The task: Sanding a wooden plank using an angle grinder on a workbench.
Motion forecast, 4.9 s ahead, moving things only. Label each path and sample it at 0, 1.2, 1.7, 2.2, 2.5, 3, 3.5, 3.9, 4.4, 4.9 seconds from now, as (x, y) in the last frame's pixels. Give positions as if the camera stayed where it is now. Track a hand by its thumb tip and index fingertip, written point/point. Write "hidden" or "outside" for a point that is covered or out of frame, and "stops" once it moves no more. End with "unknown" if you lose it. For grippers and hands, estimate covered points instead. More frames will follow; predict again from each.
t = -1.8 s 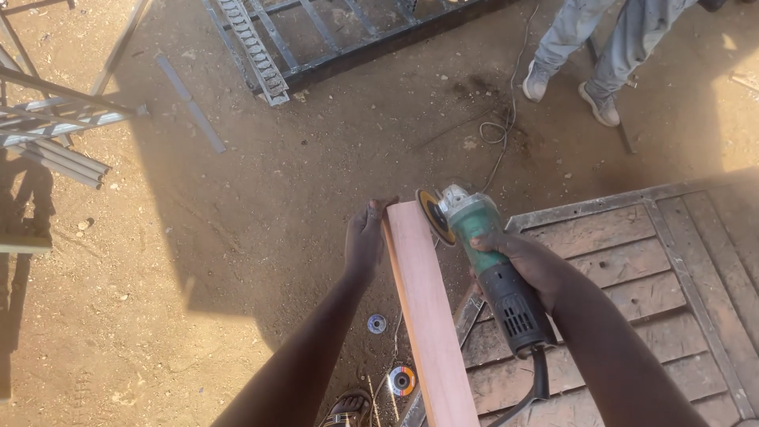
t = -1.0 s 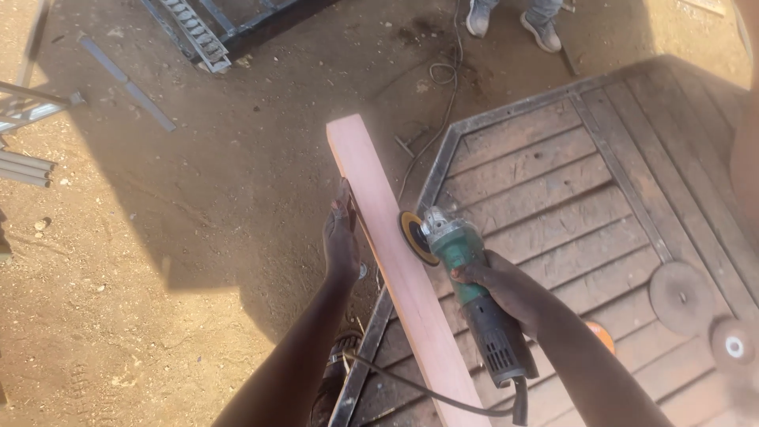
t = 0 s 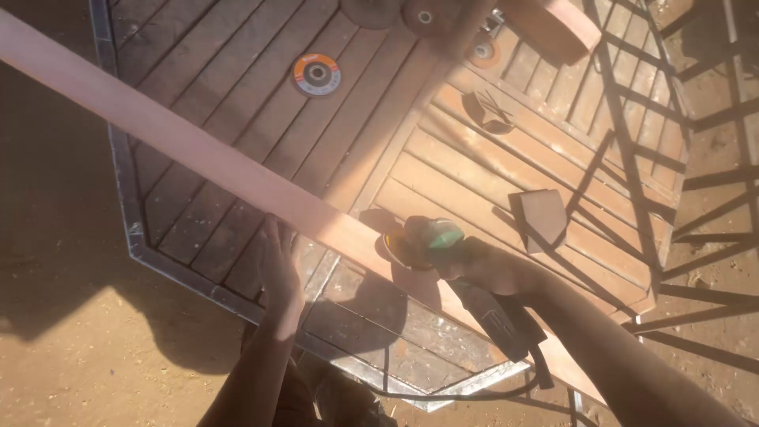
long wooden plank: (302, 211) (488, 306) (478, 298) (496, 304) (493, 302) (409, 262) (281, 185) (249, 168) (246, 168) (150, 118)
green angle grinder: (457, 267) outside outside (589, 407) outside outside (241, 195) (274, 222) (327, 242) outside
left hand: (268, 230)/(267, 215) (419, 276)/(376, 282) (409, 281)/(389, 283) (406, 277)/(397, 300) (407, 277)/(398, 290) (310, 227)/(306, 224) (54, 128)/(56, 124) (39, 78)/(33, 49) (13, 39)/(8, 9) outside
right hand: (430, 254)/(425, 243) outside outside outside outside (631, 425)/outside (212, 215)/(239, 208) (234, 249)/(260, 255) (284, 240)/(322, 273) outside

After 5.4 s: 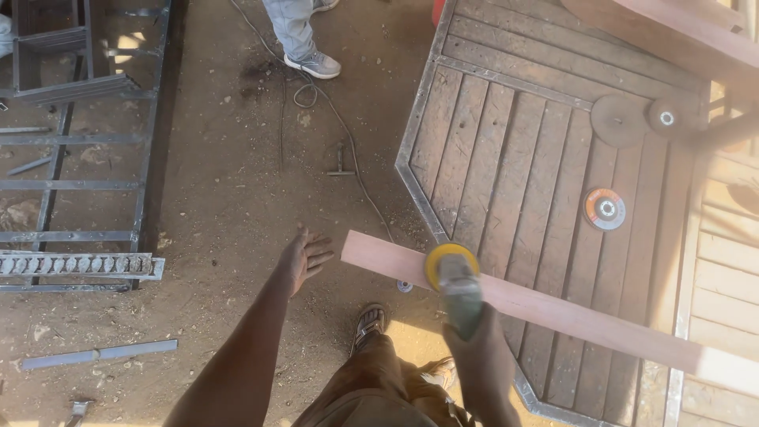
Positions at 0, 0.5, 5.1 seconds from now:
long wooden plank: (569, 318) (640, 335) outside
green angle grinder: (463, 302) outside hidden
left hand: (303, 226)/(327, 235) (475, 309)/(476, 289) outside
right hand: (452, 327)/(475, 320) outside unknown

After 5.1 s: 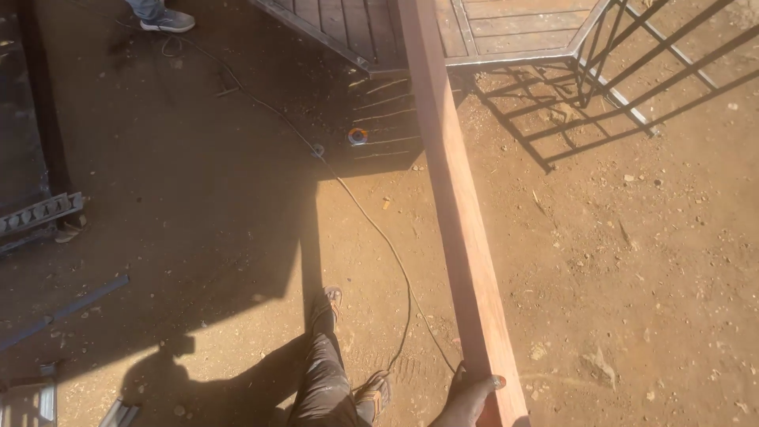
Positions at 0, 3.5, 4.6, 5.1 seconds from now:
long wooden plank: (457, 202) outside outside outside
green angle grinder: hidden (657, 27) outside outside
left hand: (500, 381)/(487, 364) outside outside outside

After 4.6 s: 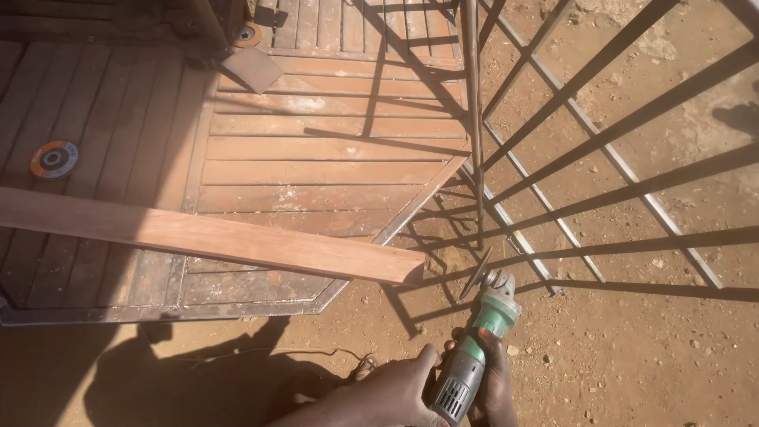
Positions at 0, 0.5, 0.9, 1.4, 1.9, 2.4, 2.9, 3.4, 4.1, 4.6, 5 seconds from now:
long wooden plank: (196, 235) (223, 245) (263, 242) (328, 262) (330, 258) stops
green angle grinder: (480, 338) (475, 301) (472, 280) (469, 260) (469, 259) (468, 273) (472, 261) (480, 252) (465, 265) (471, 265) (476, 250)
left hand: outside/(440, 370) (335, 222)/(314, 212) (316, 211)/(292, 213) (305, 224)/(280, 230) (303, 227)/(284, 231) stops

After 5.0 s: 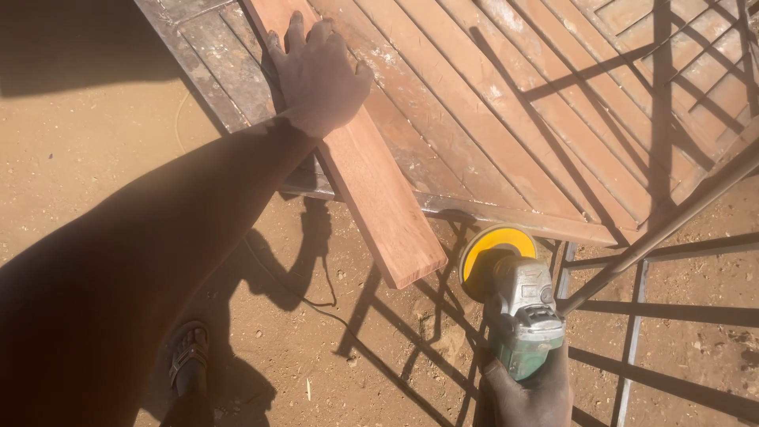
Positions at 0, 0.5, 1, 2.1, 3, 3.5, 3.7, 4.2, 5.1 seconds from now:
long wooden plank: (353, 140) (349, 143) (353, 141) (327, 89) (367, 157) (379, 163) stops
green angle grinder: (522, 326) (494, 323) (510, 324) hidden (517, 419) (495, 370) (510, 359) (520, 315) (519, 323)
left hand: (361, 64)/(339, 51) (359, 64)/(338, 51) (355, 62)/(338, 53) (354, 181)/(380, 205) (391, 91)/(360, 49) (388, 98)/(346, 40) (391, 102)/(348, 44) (394, 97)/(351, 44) (395, 98)/(355, 46)
right hand: (482, 340)/(525, 307) (453, 351)/(502, 312) (472, 352)/(511, 318) unknown

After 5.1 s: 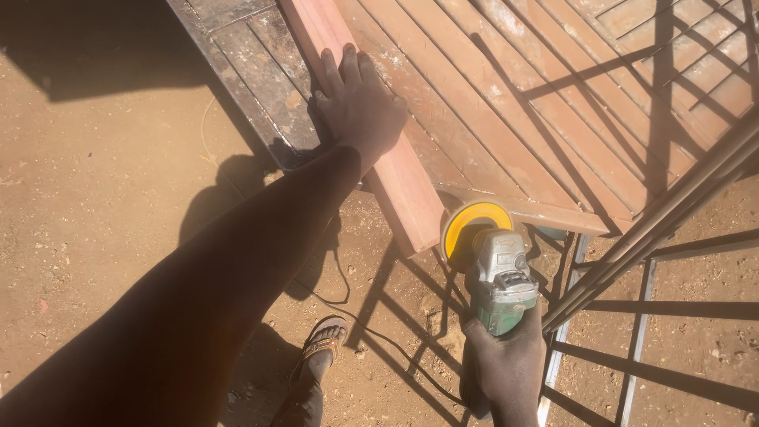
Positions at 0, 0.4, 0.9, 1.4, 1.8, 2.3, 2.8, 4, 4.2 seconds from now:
long wooden plank: (382, 154) (386, 155) (387, 158) (388, 162) (387, 160) (388, 163) (392, 157) (362, 94) (375, 148)
green angle grinder: (500, 294) (512, 287) (485, 297) (494, 301) (523, 293) (508, 301) (524, 294) (534, 373) (515, 341)
left hand: (397, 99)/(362, 54) (402, 99)/(365, 54) (393, 99)/(362, 55) (399, 100)/(361, 55) (395, 101)/(362, 55) (397, 101)/(361, 56) (383, 93)/(368, 60) (412, 170)/(353, 164) (398, 89)/(367, 56)
right hand: (469, 318)/(500, 296) (490, 319)/(509, 292) (452, 321)/(486, 292) (456, 335)/(488, 312) (491, 320)/(521, 301) (474, 324)/(513, 297) (498, 319)/(516, 303) (520, 385)/(538, 361) (478, 363)/(509, 332)

